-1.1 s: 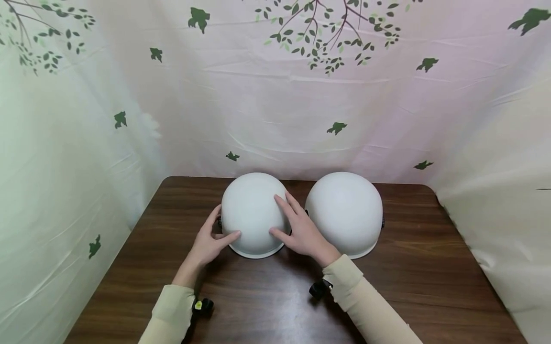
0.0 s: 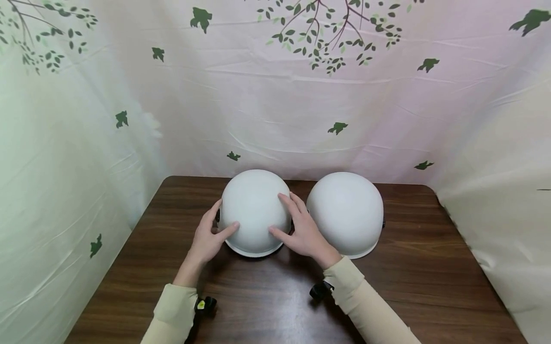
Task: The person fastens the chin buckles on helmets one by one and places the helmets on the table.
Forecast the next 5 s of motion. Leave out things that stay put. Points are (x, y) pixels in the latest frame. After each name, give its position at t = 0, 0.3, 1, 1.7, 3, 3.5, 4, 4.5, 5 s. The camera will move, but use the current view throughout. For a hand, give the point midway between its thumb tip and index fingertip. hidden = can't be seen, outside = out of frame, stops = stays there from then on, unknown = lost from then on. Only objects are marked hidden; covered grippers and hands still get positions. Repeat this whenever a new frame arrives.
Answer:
left hand: (232, 211) (233, 208) (234, 198) (229, 196) (246, 192) (257, 198) (268, 203) (282, 210) (257, 211)
right hand: (279, 213) (279, 212) (280, 210) (278, 209) (276, 210) (277, 208) (279, 205) (281, 204) (290, 204)

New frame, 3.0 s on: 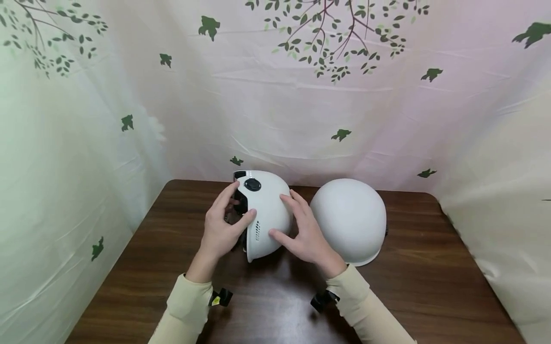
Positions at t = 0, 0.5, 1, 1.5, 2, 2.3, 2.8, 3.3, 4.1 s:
left hand: (250, 197) (261, 203) (272, 208) (286, 215) (261, 216) (229, 217) (225, 214) (225, 214) (231, 214)
right hand: (280, 215) (280, 213) (283, 210) (285, 209) (294, 209) (294, 210) (294, 208) (294, 210) (297, 202)

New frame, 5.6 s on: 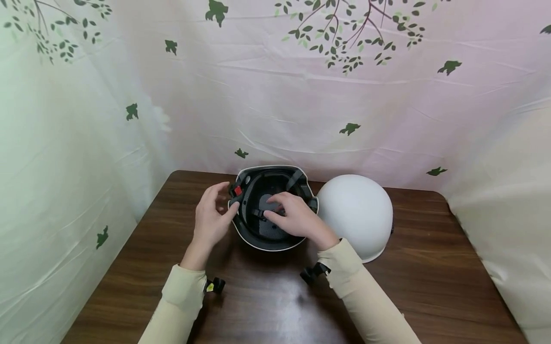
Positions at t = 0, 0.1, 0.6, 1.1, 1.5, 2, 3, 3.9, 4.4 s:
left hand: (236, 194) (238, 192) (245, 193) (246, 194) (246, 193) (250, 192) (249, 191) (248, 182) (257, 185)
right hand: (269, 209) (269, 208) (269, 211) (263, 218) (264, 217) (265, 217) (272, 214) (272, 205) (276, 198)

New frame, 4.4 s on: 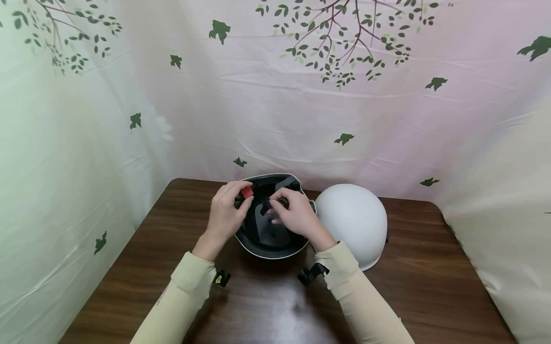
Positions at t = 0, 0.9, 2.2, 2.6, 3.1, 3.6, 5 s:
left hand: (255, 191) (262, 195) (262, 200) stops

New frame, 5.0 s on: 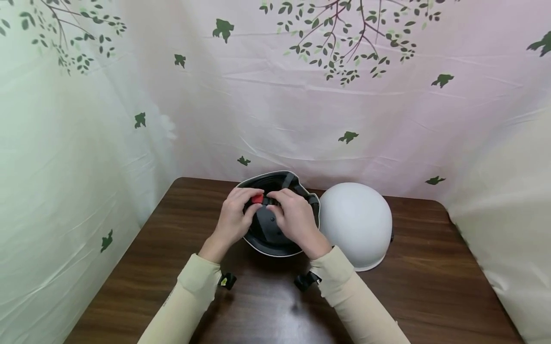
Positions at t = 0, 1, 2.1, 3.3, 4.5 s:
left hand: (266, 199) (269, 201) (271, 202) (267, 207) (248, 207)
right hand: (270, 202) (271, 204) (272, 204) (279, 211) (300, 201)

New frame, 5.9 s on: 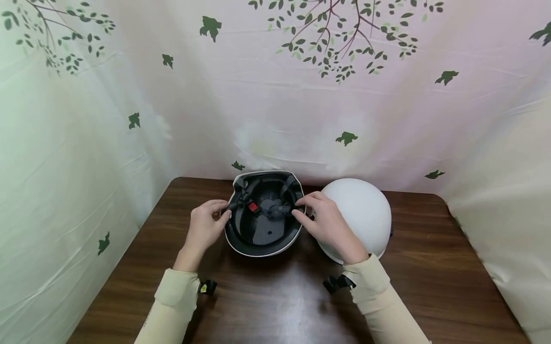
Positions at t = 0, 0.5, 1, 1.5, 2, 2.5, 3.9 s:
white helmet: (264, 213) (259, 217) (264, 222) (268, 223) (271, 228) (268, 232) (276, 223)
left hand: (231, 209) (229, 215) (234, 226) (242, 235) (247, 241) (253, 228) (281, 217)
right hand: (299, 210) (290, 219) (287, 221) (285, 219) (285, 226) (285, 228) (291, 220)

